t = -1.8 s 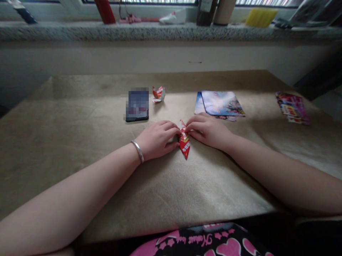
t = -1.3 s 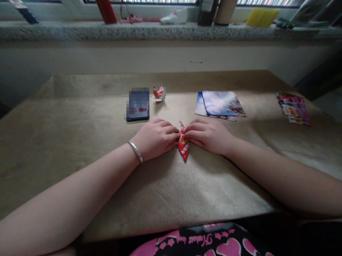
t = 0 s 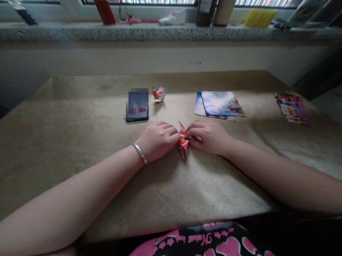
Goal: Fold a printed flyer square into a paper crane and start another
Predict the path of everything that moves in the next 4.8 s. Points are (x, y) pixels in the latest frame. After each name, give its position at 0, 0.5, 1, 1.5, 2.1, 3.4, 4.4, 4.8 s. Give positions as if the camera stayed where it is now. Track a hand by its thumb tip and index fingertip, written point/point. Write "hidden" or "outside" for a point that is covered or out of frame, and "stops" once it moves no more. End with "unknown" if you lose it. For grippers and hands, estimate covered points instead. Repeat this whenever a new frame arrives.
left hand: (181, 141)/(177, 139) (179, 139)/(177, 138) (178, 138)/(178, 136) (179, 135)/(176, 134) (179, 134)/(175, 134) (177, 137)/(181, 135) stops
right hand: (188, 140)/(186, 140) (188, 139)/(187, 139) (187, 139)/(186, 138) (184, 134)/(186, 136) (183, 133)/(187, 135) (182, 135)/(182, 133) (186, 138)/(182, 139) (187, 137)/(182, 139)

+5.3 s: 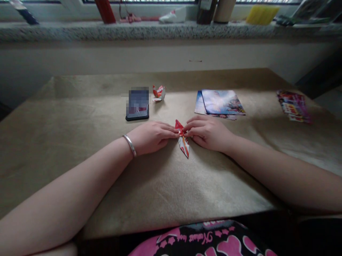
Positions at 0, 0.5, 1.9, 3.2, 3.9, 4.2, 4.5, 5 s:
red and white folded flyer paper: (182, 138) (181, 141) (181, 140) (181, 139) (182, 134) (181, 133) (181, 132) (182, 130)
left hand: (169, 138)/(183, 137) (178, 133)/(177, 133) (179, 142)/(177, 141) (177, 137)/(177, 138) (180, 140)/(178, 137) (179, 137)/(177, 136) (180, 137)/(177, 136) (178, 134)/(177, 136)
right hand: (192, 135)/(185, 139) (192, 134)/(186, 137) (186, 136)/(184, 139) (187, 139)/(183, 138) (187, 136)/(185, 138) (188, 137)/(186, 137) (187, 136)/(184, 138) (184, 134)/(184, 135)

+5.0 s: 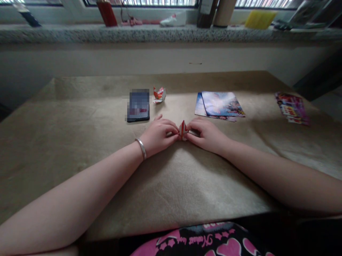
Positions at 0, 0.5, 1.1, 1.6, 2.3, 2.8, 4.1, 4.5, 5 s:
left hand: (179, 136)/(178, 138) (179, 135)/(176, 136) (180, 143)/(180, 142) (179, 137)/(178, 140) (178, 137)/(175, 139) (180, 138)/(176, 135) (179, 140)/(179, 140) (178, 141)/(179, 141) (171, 142)/(181, 143)
right hand: (186, 136)/(185, 137) (184, 134)/(189, 137) (187, 145)/(187, 146) (185, 137)/(186, 139) (185, 137)/(190, 138) (184, 137)/(187, 125) (184, 137)/(182, 134) (187, 139)/(185, 139) (189, 142)/(184, 142)

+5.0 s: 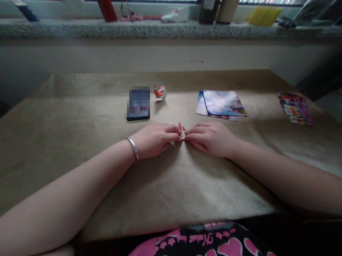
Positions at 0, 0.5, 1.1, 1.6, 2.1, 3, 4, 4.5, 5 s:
red and white folded flyer paper: (182, 133) (185, 132) (186, 134) (185, 136) (185, 140) (186, 138) stops
left hand: (171, 141)/(182, 142) (170, 140)/(186, 140) (172, 142)/(188, 137) (178, 141)/(184, 136) (181, 142)/(178, 141) (180, 138)/(182, 133) (185, 140)/(180, 140) (184, 139)/(179, 140) (178, 137)/(181, 140)
right hand: (191, 142)/(185, 141) (198, 140)/(190, 142) (195, 142)/(188, 142) (191, 141)/(187, 140) (189, 145)/(189, 140) (191, 139)/(190, 136) (192, 140)/(194, 141) (191, 139)/(193, 140) (199, 136)/(193, 136)

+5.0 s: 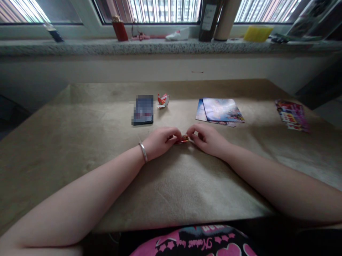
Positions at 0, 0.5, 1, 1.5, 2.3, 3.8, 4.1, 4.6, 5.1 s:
red and white folded flyer paper: (184, 139) (184, 142) (182, 140) (183, 142) (182, 146) (184, 141) (179, 133) stops
left hand: (177, 139)/(179, 142) (183, 143)/(181, 141) (180, 141)/(181, 142) (179, 141)/(181, 142) (180, 147)/(181, 145) (186, 141)/(178, 141) (185, 138)/(178, 126) (181, 138)/(176, 141) (182, 139)/(180, 143)
right hand: (194, 138)/(189, 138) (189, 143)/(184, 140) (189, 141)/(186, 140) (187, 141)/(185, 140) (187, 148)/(186, 145) (188, 142)/(189, 143) (187, 137)/(189, 140) (182, 141)/(186, 141) (184, 143)/(188, 145)

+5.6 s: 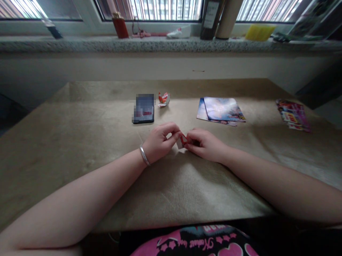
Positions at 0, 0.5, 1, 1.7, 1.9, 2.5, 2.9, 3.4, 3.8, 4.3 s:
red and white folded flyer paper: (182, 141) (185, 130) (184, 131) (185, 140) (185, 142) (186, 147) (185, 148) (183, 149) (184, 148) (184, 144)
left hand: (181, 133)/(178, 140) (184, 139)/(184, 140) (184, 136)/(184, 137) (186, 139)/(182, 143) (187, 141)/(182, 143) (187, 146)/(184, 149) (187, 147)/(184, 149) (187, 146)/(185, 150) (188, 145)/(184, 148) (190, 144)/(185, 148)
right hand: (186, 146)/(192, 149) (188, 138)/(192, 142) (188, 140)/(191, 142) (189, 141)/(189, 138) (191, 141)/(190, 138) (191, 142)/(192, 141) (192, 143)/(192, 141) (192, 141)/(192, 141) stops

